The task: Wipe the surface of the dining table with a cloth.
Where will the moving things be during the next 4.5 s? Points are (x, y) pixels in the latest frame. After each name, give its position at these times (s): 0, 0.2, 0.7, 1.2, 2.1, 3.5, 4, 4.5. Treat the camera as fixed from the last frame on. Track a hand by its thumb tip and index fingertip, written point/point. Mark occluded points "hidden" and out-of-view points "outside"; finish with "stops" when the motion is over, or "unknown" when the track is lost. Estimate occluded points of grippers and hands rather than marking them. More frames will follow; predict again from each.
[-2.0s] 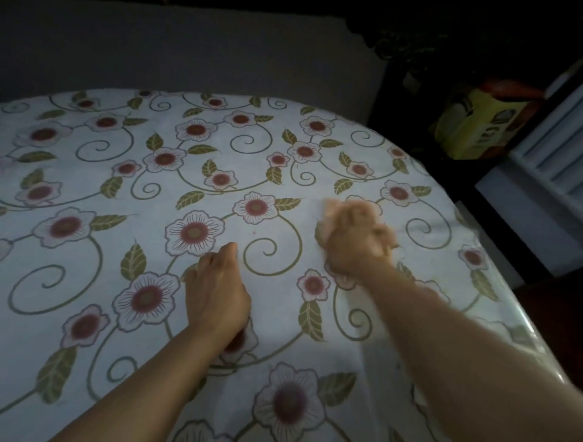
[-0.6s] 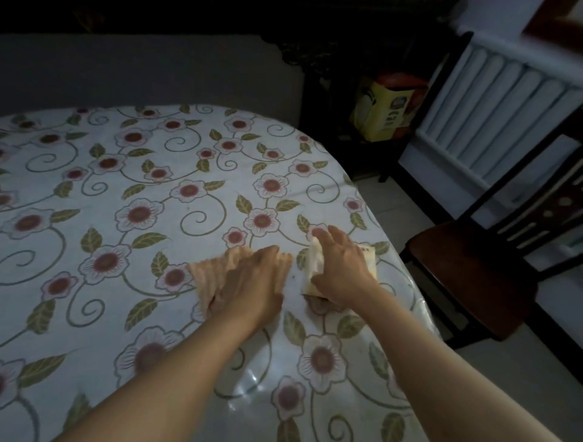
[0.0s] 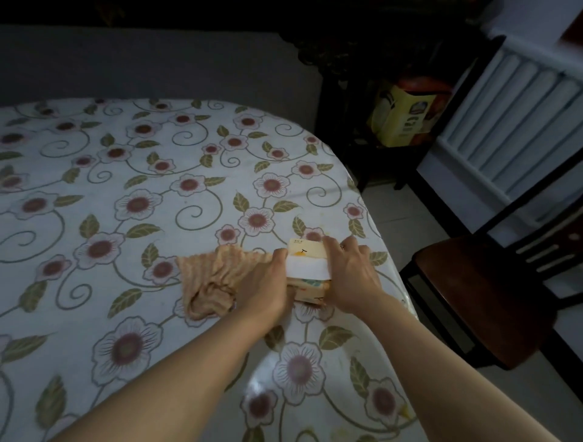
peach striped cleaning cloth: (219, 278) (219, 278) (219, 278) (219, 278) (236, 243) (237, 241) (239, 217) (230, 184)
yellow tissue pack: (308, 271) (270, 251) (69, 239) (47, 258) stops
left hand: (287, 275)/(287, 245) (251, 267)/(246, 231) (3, 295)/outside (15, 315)/outside (195, 271)/(201, 251) (191, 245)/(196, 236) (188, 232)/(195, 224) (216, 209)/(213, 196)
right hand: (320, 288)/(322, 235) (282, 266)/(286, 222) (51, 264)/(73, 201) (70, 286)/(77, 214) (231, 270)/(229, 234) (219, 241)/(239, 214) (248, 217)/(241, 200) (225, 198)/(205, 189)

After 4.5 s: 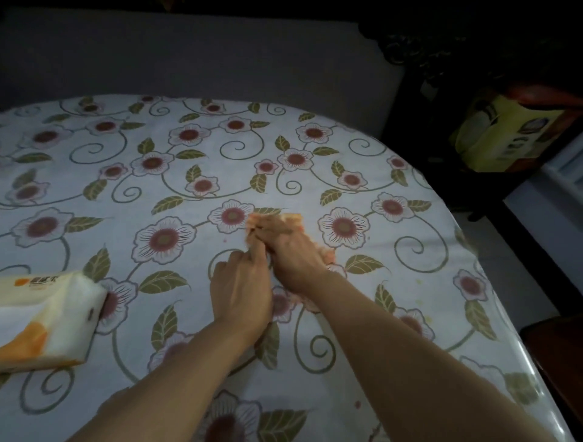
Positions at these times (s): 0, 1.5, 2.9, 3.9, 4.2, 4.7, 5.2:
peach striped cleaning cloth: (290, 239) (359, 321) (448, 357) (73, 428) outside outside outside
left hand: (261, 262)/(258, 241) (291, 328)/(299, 312) outside/(194, 393) outside outside outside outside
right hand: (275, 242)/(248, 226) (342, 336)/(326, 310) (452, 355)/(452, 324) (156, 417)/(109, 378) outside/(399, 438) outside outside

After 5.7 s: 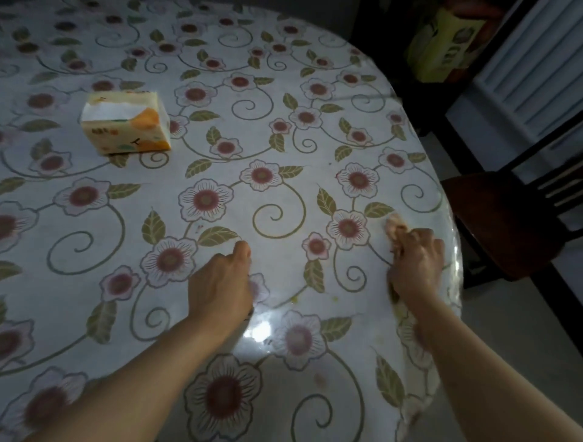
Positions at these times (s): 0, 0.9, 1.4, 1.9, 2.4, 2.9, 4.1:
peach striped cleaning cloth: (396, 233) (371, 280) (389, 278) (351, 279) (318, 281) (334, 256) (279, 179)
left hand: (238, 269)/(243, 256) (295, 260)/(292, 253) (270, 289)/(275, 263) (205, 339)/(212, 301) (173, 336)/(180, 300) (168, 304)/(171, 283) (99, 300)/(98, 271)
right hand: (409, 257)/(404, 233) (384, 309)/(374, 279) (399, 300)/(385, 282) (356, 297)/(361, 264) (335, 298)/(331, 272) (330, 282)/(344, 252) (285, 205)/(289, 178)

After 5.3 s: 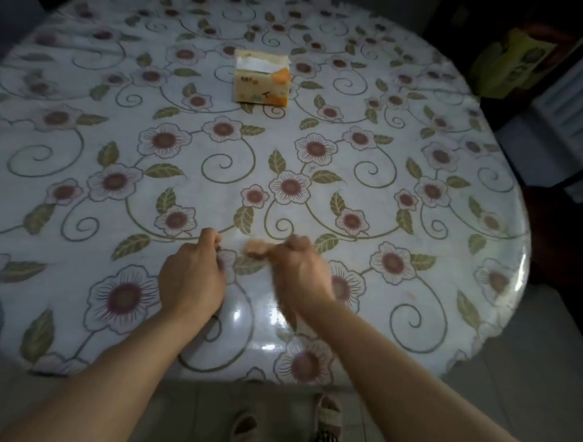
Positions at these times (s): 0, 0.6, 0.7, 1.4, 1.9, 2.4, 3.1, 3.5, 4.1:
peach striped cleaning cloth: (261, 249) (248, 283) (271, 292) (298, 335) (438, 310) (503, 228) (407, 256) (413, 266) (150, 297)
left hand: (211, 252)/(214, 235) (234, 276)/(234, 259) (237, 284)/(237, 263) (283, 352)/(272, 305) (364, 338)/(354, 296) (409, 285)/(406, 242) (344, 312)/(342, 271) (245, 328)/(235, 286) (132, 330)/(146, 292)
right hand: (273, 259)/(265, 245) (251, 325)/(246, 293) (291, 327)/(280, 295) (306, 382)/(300, 367) (432, 335)/(416, 315) (516, 252)/(508, 226) (424, 290)/(408, 260) (412, 289)/(436, 251) (133, 342)/(139, 296)

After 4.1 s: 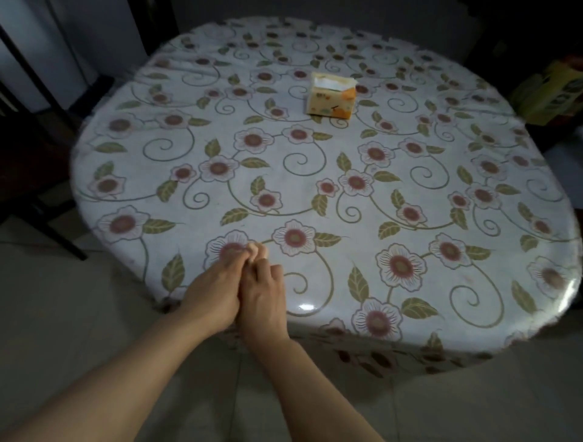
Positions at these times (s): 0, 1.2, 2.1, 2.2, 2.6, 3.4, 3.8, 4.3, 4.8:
peach striped cleaning cloth: (256, 252) (220, 235) (397, 338) (398, 341) (477, 370) outside hidden hidden hidden
left hand: (244, 274)/(253, 249) (184, 270)/(188, 236) (317, 314)/(336, 265) (346, 332)/(370, 274) (504, 423)/(489, 387) (429, 430)/outside unknown
right hand: (242, 285)/(247, 251) (231, 250)/(219, 237) (416, 344)/(397, 345) (415, 342)/(400, 342) (484, 355)/(493, 358) outside/(484, 439) unknown

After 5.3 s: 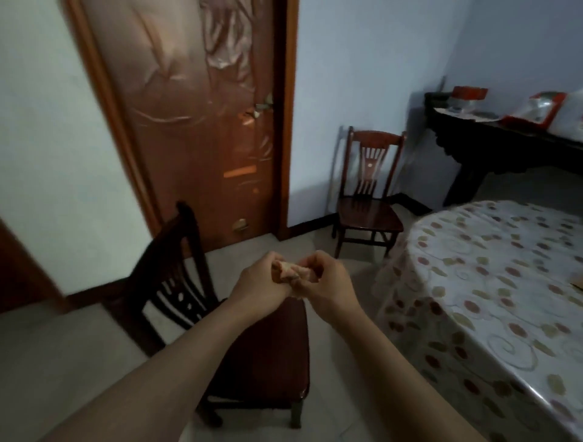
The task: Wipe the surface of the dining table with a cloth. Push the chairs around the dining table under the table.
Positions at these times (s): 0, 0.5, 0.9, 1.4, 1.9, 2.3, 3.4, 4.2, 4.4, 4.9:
peach striped cleaning cloth: (294, 275) outside hidden hidden hidden hidden outside hidden hidden hidden
left hand: (293, 284)/(290, 264) outside outside unknown
right hand: (286, 279)/(296, 273) outside unknown

